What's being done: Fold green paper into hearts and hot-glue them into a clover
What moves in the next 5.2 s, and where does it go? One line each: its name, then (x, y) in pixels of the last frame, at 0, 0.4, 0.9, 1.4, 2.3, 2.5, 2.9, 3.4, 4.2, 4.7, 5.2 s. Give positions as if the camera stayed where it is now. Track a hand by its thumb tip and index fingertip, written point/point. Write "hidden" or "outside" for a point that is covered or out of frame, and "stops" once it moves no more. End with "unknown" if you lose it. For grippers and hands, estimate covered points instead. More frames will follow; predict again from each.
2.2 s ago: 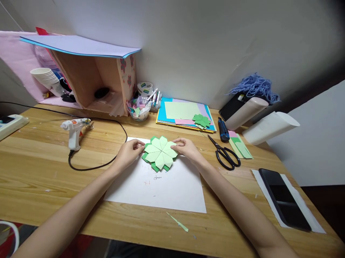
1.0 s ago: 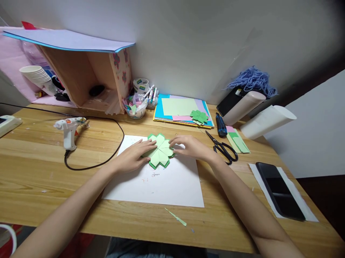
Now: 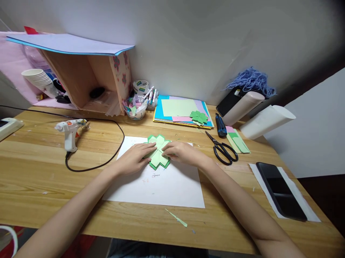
light green paper clover: (158, 150) (160, 150) (160, 150) (158, 150) (184, 140) stops
large dark green paper clover: (158, 153) (158, 153) (158, 153) (158, 153) (158, 153) (158, 153) (158, 153) (158, 153) (155, 145) (153, 140) (153, 140)
white hot glue gun: (71, 130) (71, 130) (71, 130) (71, 130) (71, 130) (68, 132) (68, 134) (170, 134) (179, 151) (176, 151) (176, 152)
left hand: (152, 159)/(159, 148) (156, 157)/(158, 145) (157, 158)/(159, 146) (152, 152)/(156, 140) (100, 140)/(104, 143) (74, 146)/(65, 147) (78, 144)/(77, 151) (146, 148)/(144, 151) (147, 139)/(143, 140) (144, 136)/(141, 137) (143, 135)/(140, 136)
right hand: (169, 155)/(163, 158) (168, 155)/(164, 159) (167, 155)/(165, 158) (163, 166)/(157, 151) (189, 152)/(186, 137) (182, 151)/(177, 136) (98, 143)/(100, 142) (165, 139)/(158, 151) (173, 160)/(171, 175) stops

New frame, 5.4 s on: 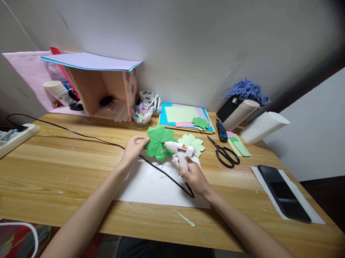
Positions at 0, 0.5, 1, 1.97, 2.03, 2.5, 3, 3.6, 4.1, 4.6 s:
large dark green paper clover: (161, 142) (159, 140) (161, 144) (161, 145) (161, 145) (164, 144) (163, 144) (160, 142) (160, 141) (162, 150)
white hot glue gun: (182, 154) (181, 155) (181, 155) (186, 153) (186, 153) (185, 154) (186, 154) (184, 154) (184, 156) (200, 149)
left hand: (152, 138)/(148, 139) (150, 137)/(146, 138) (154, 140)/(150, 141) (154, 140)/(150, 141) (154, 140)/(149, 141) (155, 141)/(151, 142) (155, 140)/(151, 141) (152, 138)/(148, 139) (151, 138)/(147, 139) (154, 142)/(153, 144)
right hand: (179, 164)/(177, 172) (179, 167)/(176, 167) (178, 165)/(176, 170) (183, 163)/(182, 169) (184, 163)/(182, 168) (183, 164)/(179, 166) (183, 164)/(179, 165) (182, 166)/(178, 165) (181, 167)/(178, 166) (198, 158)/(193, 175)

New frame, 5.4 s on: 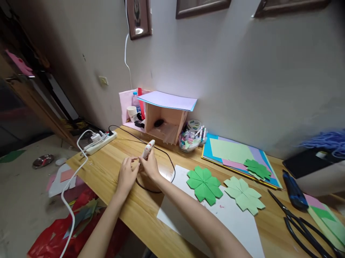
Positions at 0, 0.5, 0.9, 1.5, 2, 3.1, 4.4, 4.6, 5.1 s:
light green paper clover: (243, 193) (243, 193) (240, 189) (245, 191) (229, 181) (209, 180) (207, 181) (209, 180) (210, 181)
white hot glue gun: (148, 150) (136, 155) (137, 150) stops
left hand: (139, 163)/(138, 159) (133, 166)/(131, 163) (180, 168)/(181, 166) (196, 172)/(196, 171) (201, 170)/(202, 175) (195, 176)/(191, 181) (187, 164)/(186, 166) (198, 175)/(193, 166) (199, 177)/(194, 167)
right hand: (140, 157)/(145, 152) (134, 164)/(136, 158) (236, 181)/(235, 180) (249, 194)/(259, 190) (239, 181)/(240, 177) (218, 179)/(218, 178) (218, 180)/(219, 179) (218, 181)/(219, 179) (226, 179)/(225, 180)

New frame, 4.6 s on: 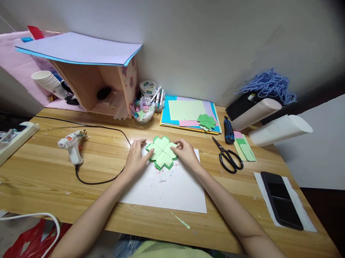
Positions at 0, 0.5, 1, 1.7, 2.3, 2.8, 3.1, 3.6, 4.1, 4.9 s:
light green paper clover: (162, 151) (163, 151) (163, 151) (162, 152) (162, 147) (167, 124) (167, 127) (167, 127) (169, 121) (166, 126)
large dark green paper clover: (162, 154) (162, 154) (162, 154) (162, 155) (161, 148) (167, 125) (167, 127) (167, 127) (169, 122) (166, 125)
left hand: (152, 149)/(147, 141) (154, 150)/(149, 142) (154, 150)/(150, 142) (160, 149)/(152, 141) (159, 144)/(156, 138) (166, 124)/(164, 118) (168, 125)/(164, 120) (165, 125)/(164, 123) (166, 125)/(163, 128) (166, 126)/(165, 122)
right hand: (172, 148)/(174, 144) (179, 143)/(179, 143) (172, 161)/(166, 153) (169, 155)/(160, 151) (166, 146)/(165, 138) (173, 122)/(170, 117) (170, 128)/(167, 123) (170, 127)/(167, 120) (172, 122)/(168, 116) (167, 127)/(164, 119)

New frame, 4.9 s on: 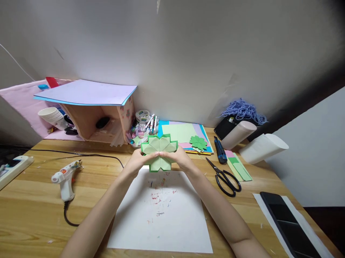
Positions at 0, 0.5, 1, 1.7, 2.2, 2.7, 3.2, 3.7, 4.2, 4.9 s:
light green paper clover: (160, 153) (160, 153) (162, 154) (162, 160) (153, 169) (151, 171) (152, 173) (152, 173) (151, 169) (151, 169)
large dark green paper clover: (160, 152) (160, 152) (162, 151) (162, 161) (153, 173) (151, 175) (152, 176) (152, 176) (151, 173) (151, 173)
white hot glue gun: (65, 178) (65, 178) (65, 178) (65, 178) (65, 178) (96, 176) (130, 174) (171, 169) (167, 167) (167, 167)
left hand: (159, 154)/(159, 149) (162, 153)/(159, 145) (161, 154)/(159, 148) (153, 147)/(154, 154) (113, 168)/(118, 170) unknown
right hand: (160, 154)/(158, 146) (163, 154)/(161, 149) (165, 155)/(164, 151) (166, 160)/(164, 157) (157, 166)/(158, 165) (156, 163)/(155, 157) (128, 201)/(125, 189) (167, 174)/(162, 186) (165, 173)/(166, 182) (165, 173)/(170, 184)

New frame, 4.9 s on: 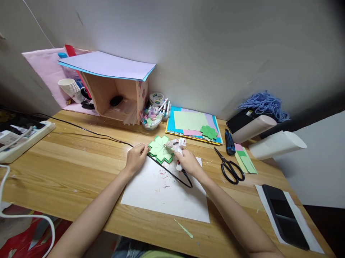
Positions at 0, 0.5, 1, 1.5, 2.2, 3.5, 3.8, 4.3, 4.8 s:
white hot glue gun: (177, 148) (178, 151) (179, 147) (176, 147) (180, 148) (178, 150) (182, 152) (121, 145) (75, 149)
left hand: (148, 146)/(150, 152) (148, 146)/(150, 153) (148, 146)/(150, 153) (148, 147)/(150, 153) (149, 147)/(150, 153) (148, 147)/(150, 153) (147, 146)/(149, 152) (110, 167)/(111, 162) (78, 163)/(78, 158)
right hand: (175, 152)/(179, 162) (176, 156)/(182, 165) (177, 153)/(178, 161) (175, 152)/(179, 161) (179, 154)/(182, 163) (177, 156)/(181, 165) (179, 158)/(182, 167) (114, 152)/(116, 149) unknown

